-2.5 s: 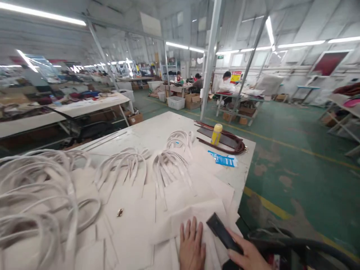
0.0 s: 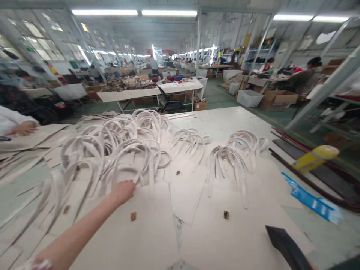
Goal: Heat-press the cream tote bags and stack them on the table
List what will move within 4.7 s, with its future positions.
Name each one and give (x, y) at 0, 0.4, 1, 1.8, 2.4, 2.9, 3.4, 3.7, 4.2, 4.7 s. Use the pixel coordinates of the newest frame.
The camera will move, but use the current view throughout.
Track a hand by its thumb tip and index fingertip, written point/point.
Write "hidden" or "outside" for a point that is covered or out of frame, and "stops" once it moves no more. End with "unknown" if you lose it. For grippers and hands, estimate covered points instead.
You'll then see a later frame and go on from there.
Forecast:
black nozzle tool with hose: hidden (239, 217) (226, 211) (216, 207) (235, 211) (286, 220) (296, 219) (307, 221) (294, 219) outside
cream tote bag: (134, 225) (172, 204) stops
cream tote bag: (231, 227) (231, 227) (231, 227) (231, 227) (231, 227) (231, 227) (231, 227) (231, 227) (243, 236) (244, 236)
left hand: (130, 195)/(131, 192) (222, 254)/(221, 225) (231, 248)/(233, 236) unknown

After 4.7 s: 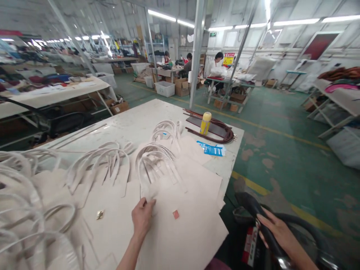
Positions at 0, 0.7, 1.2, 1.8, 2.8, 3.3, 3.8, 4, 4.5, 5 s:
black nozzle tool with hose: (259, 216) (240, 218) (234, 183) (221, 244) outside outside outside (205, 246) hidden hidden
cream tote bag: (183, 224) (186, 213) (183, 206) (179, 194) (171, 195) (171, 194) (170, 197) (172, 204) (172, 201) (179, 207)
left hand: (149, 201)/(144, 210) (182, 223)/(184, 207) (181, 219)/(183, 202) (171, 211)/(174, 186) (167, 211)/(169, 188) (167, 212)/(168, 188) (164, 211)/(165, 188) (140, 212)/(134, 198) (134, 198)/(131, 190) (145, 197)/(147, 194)
right hand: (254, 217)/(253, 207) (236, 217)/(234, 209) (226, 179)/(224, 176) (223, 261)/(216, 234) outside outside outside (203, 265)/(200, 238) unknown

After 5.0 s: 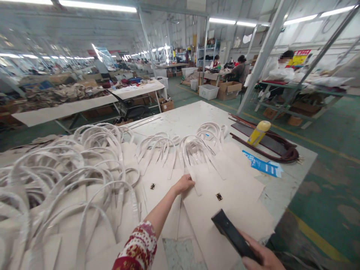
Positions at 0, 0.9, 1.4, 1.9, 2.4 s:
black nozzle tool with hose: hidden (265, 231) (278, 230) (241, 207) (213, 252)
cream tote bag: (225, 208) (228, 208) (225, 232) (218, 231) (212, 234)
left hand: (190, 185)/(191, 183) (205, 215)/(209, 216) (209, 250)/(213, 227) (211, 245)/(214, 225) (174, 243)/(183, 221)

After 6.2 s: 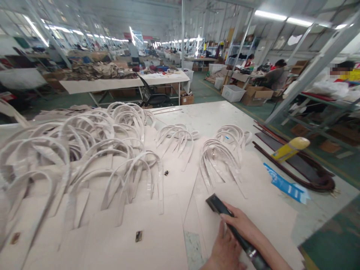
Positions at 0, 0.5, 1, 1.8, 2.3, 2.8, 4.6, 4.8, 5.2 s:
black nozzle tool with hose: (225, 214) (203, 203) (224, 211) (262, 213) (267, 205) (241, 216) hidden (225, 233) (283, 248)
cream tote bag: (242, 229) (242, 229) (242, 229) (242, 229) (242, 229) (253, 215) (260, 256) (261, 257) (262, 256)
right hand: (218, 215)/(212, 201) (197, 206)/(195, 196) (219, 219)/(217, 206) (253, 209)/(253, 204) (263, 200)/(261, 200) (243, 223)/(238, 210) unknown

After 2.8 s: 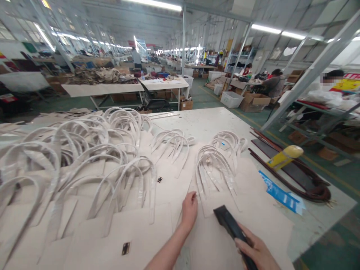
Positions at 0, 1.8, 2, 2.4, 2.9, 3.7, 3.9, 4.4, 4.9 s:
black nozzle tool with hose: (233, 229) hidden (215, 248) (275, 266) (274, 249) (293, 263) (279, 259) (253, 200) (216, 213)
cream tote bag: (231, 234) (237, 258) (235, 258) (233, 263) (233, 258) (238, 259) (237, 256) (233, 247) (225, 244)
left hand: (192, 203)/(194, 196) outside/(207, 267) (190, 269)/(200, 252) (214, 259)/(216, 243) (227, 257)/(233, 241) (228, 257)/(229, 243) (230, 251)/(232, 241) (239, 260)/(239, 232) (228, 262)/(224, 236)

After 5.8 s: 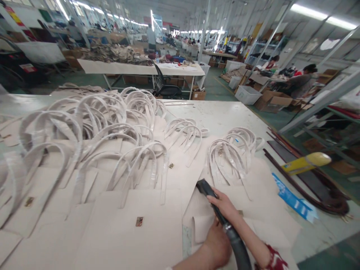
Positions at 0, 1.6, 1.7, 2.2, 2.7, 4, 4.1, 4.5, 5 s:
black nozzle tool with hose: (211, 197) outside outside outside outside (253, 245) (252, 237) (235, 210) (213, 198)
cream tote bag: (236, 238) (205, 228) (202, 224) (203, 221) (206, 216) (154, 230) (152, 231) stops
left hand: (232, 245)/(239, 232) (173, 189)/(172, 190) (171, 189)/(170, 190) (167, 238)/(165, 226) (168, 255)/(166, 250) unknown
right hand: (207, 201)/(206, 191) outside/(293, 269) outside outside/(267, 269) outside (252, 257)/(248, 236) (248, 244)/(245, 226) (229, 209)/(225, 199) (210, 200)/(207, 191)

